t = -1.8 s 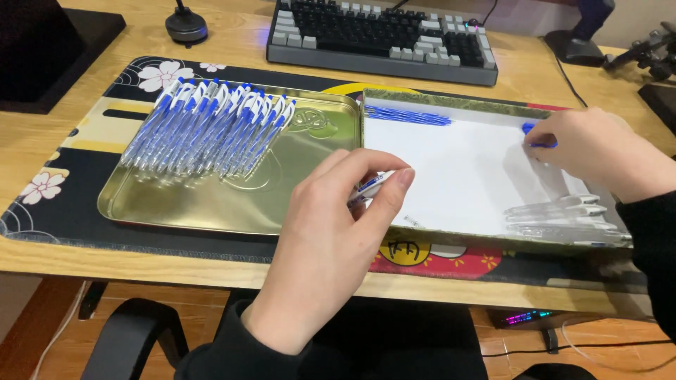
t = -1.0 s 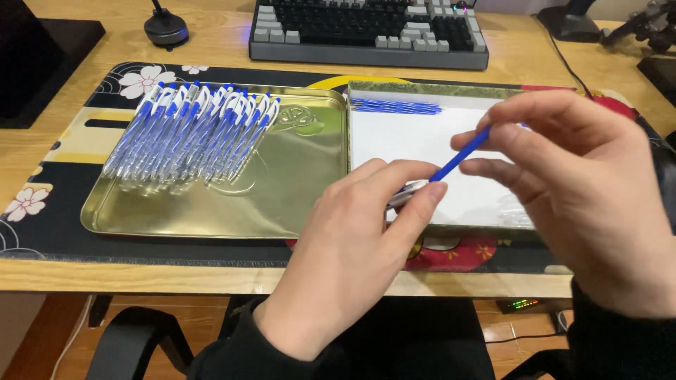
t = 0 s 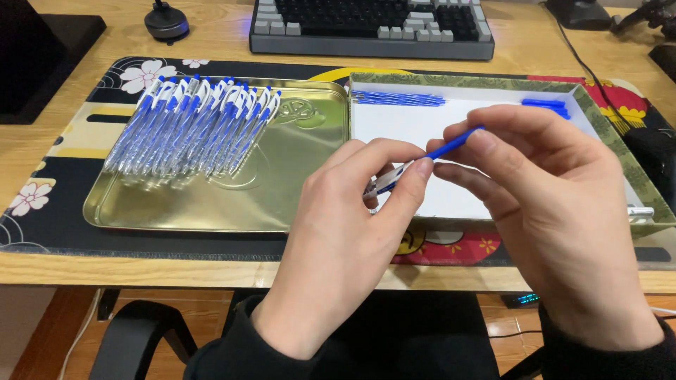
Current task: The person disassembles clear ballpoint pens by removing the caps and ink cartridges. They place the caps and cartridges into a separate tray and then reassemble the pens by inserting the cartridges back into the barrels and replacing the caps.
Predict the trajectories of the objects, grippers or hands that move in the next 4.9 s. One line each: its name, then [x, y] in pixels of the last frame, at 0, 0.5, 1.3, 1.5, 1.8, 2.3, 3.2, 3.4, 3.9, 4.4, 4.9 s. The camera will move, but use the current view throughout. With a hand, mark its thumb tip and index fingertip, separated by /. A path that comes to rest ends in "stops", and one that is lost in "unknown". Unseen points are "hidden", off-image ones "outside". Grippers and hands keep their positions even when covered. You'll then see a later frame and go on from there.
clear pen barrel with white clip: [384, 184] [392, 188] [395, 193] [399, 192] [390, 179] [156, 75] hidden hidden hidden hidden hidden
blue pen plunger cap: [453, 144] [443, 159] [436, 165] [443, 162] [432, 151] [179, 54] hidden hidden hidden hidden hidden
clear pen barrel with white clip: [551, 187] [551, 187] [551, 187] [551, 187] [551, 187] [551, 187] [551, 187] [548, 187] [533, 144] [367, 174] [359, 194]
left hand: [426, 167]/[434, 164] [433, 179]/[435, 170] [420, 198]/[424, 179] [427, 198]/[430, 171] [421, 182]/[417, 158] [156, 75]/[152, 68] [260, 107]/[267, 113] [274, 124]/[283, 128] [307, 124]/[316, 122] [343, 190]/[347, 182] [340, 214]/[351, 196]
right hand: [473, 137]/[468, 123] [453, 159]/[455, 144] [491, 165]/[454, 158] [477, 178]/[443, 158] [453, 189]/[438, 132] [504, 178]/[487, 141] [579, 179]/[569, 181] [572, 179]/[565, 176] [569, 151]/[560, 150] [429, 154]/[412, 152] [398, 211]/[399, 214]

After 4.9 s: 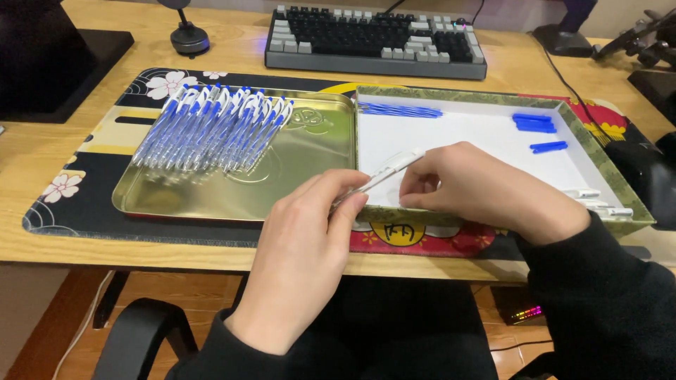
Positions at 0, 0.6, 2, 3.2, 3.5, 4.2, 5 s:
clear pen barrel with white clip: [375, 179] [379, 176] [379, 166] [386, 164] [385, 163] [375, 146] [386, 155]
small metal spring: hidden hidden [413, 139] [412, 140] [411, 140] [448, 109] hidden
left hand: [357, 198]/[366, 186] [365, 195]/[372, 177] [383, 172]/[375, 168] [394, 168]/[390, 171] [393, 168]/[389, 171] [380, 147]/[383, 143] [390, 157]/[396, 149]
right hand: [405, 205]/[406, 209] [423, 186]/[442, 189] [416, 133]/[408, 133] [423, 137]/[413, 135] [420, 137]/[411, 136] [463, 102]/[453, 101] [514, 109]/[503, 102]

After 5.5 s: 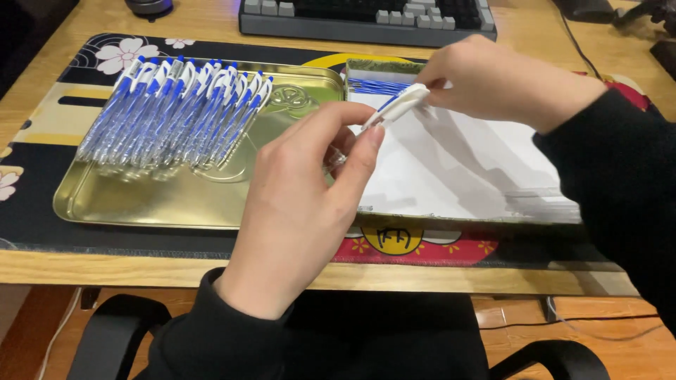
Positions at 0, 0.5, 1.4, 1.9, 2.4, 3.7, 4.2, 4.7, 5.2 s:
clear pen barrel with white clip: [375, 122] [345, 119] [351, 87] [400, 112] [372, 116] [398, 123] [397, 124] [408, 131] [406, 137]
thin blue ink cartridge: hidden hidden [495, 24] [518, 38] [372, 116] [381, 134] [379, 135] [387, 144] [388, 147]
blue pen plunger cap: [559, 135] [559, 135] [559, 135] [559, 135] [559, 135] [496, 69] [480, 74] [467, 95] [461, 110]
left hand: [378, 135]/[379, 130] [345, 132]/[350, 130] [351, 98]/[365, 69] [391, 132]/[410, 107] [366, 132]/[383, 106] [392, 141]/[417, 109] [396, 140]/[414, 109] [407, 146]/[426, 115] [404, 146]/[422, 122]
right hand: [430, 92]/[437, 102] [412, 111]/[423, 102] outside [534, 20]/[532, 11] [555, 116]/[557, 124] [506, 57]/[525, 52] [482, 64]/[484, 61] [467, 91]/[480, 100] [462, 108]/[451, 125]

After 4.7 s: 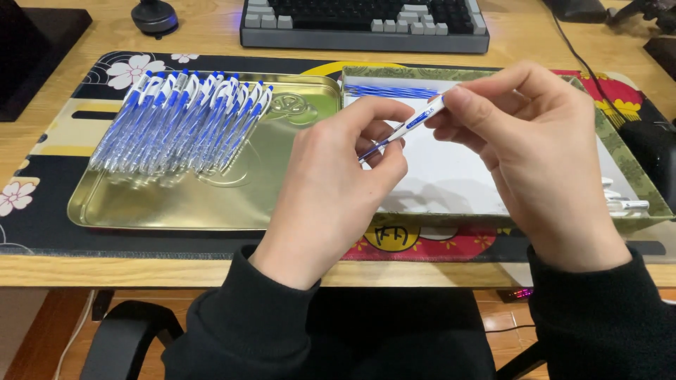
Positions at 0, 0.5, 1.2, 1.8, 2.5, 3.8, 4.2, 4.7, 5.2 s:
clear pen barrel with white clip: [397, 134] [396, 140] [381, 136] [247, 103] [258, 110] hidden hidden hidden hidden
blue pen plunger cap: [444, 97] [440, 112] [428, 108] [272, 82] [280, 91] hidden hidden hidden hidden
clear pen barrel with white clip: [525, 188] [525, 188] [525, 188] [525, 188] [525, 188] [307, 128] [296, 144] [328, 140] [409, 179]
small metal spring: hidden hidden hidden hidden hidden hidden [359, 206] [391, 142] [466, 167]
left hand: [397, 148]/[414, 119] [394, 148]/[411, 125] [375, 141]/[386, 130] [255, 93]/[251, 94] [261, 112]/[260, 104] [300, 175]/[310, 147] [301, 174]/[305, 134] [368, 133]/[364, 123] [450, 182]/[433, 195]
right hand: [450, 94]/[464, 102] [448, 111]/[439, 127] [457, 124]/[425, 100] [496, 151]/[479, 100] [565, 153]/[561, 154] [441, 190]/[440, 198] [368, 207]/[360, 209] [400, 152]/[384, 139] [478, 150]/[473, 143]

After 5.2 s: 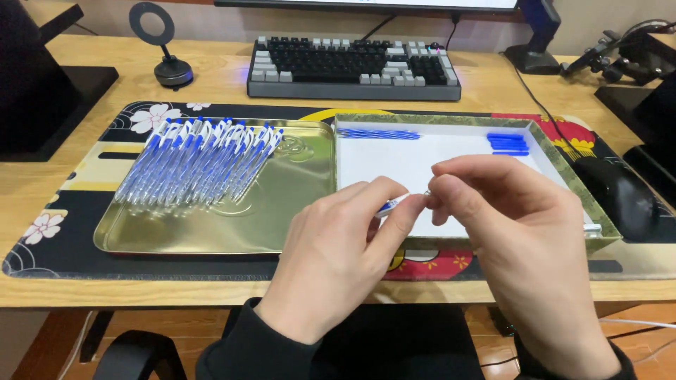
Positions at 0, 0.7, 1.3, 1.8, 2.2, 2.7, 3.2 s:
clear pen barrel with white clip: [389, 206] [386, 202] [379, 171] [366, 154] [362, 157] [370, 156] [372, 159]
small metal spring: [427, 194] [404, 184] hidden hidden hidden hidden hidden
left hand: [417, 206]/[408, 218] [366, 217]/[382, 191] [381, 179]/[378, 167] [374, 157]/[371, 151] [370, 159]/[369, 151] stops
right hand: [438, 181]/[435, 176] [413, 176]/[409, 168] [408, 154]/[399, 151] [508, 136]/[511, 153] [492, 185]/[492, 190] [385, 133]/[391, 142] [394, 134]/[393, 141]

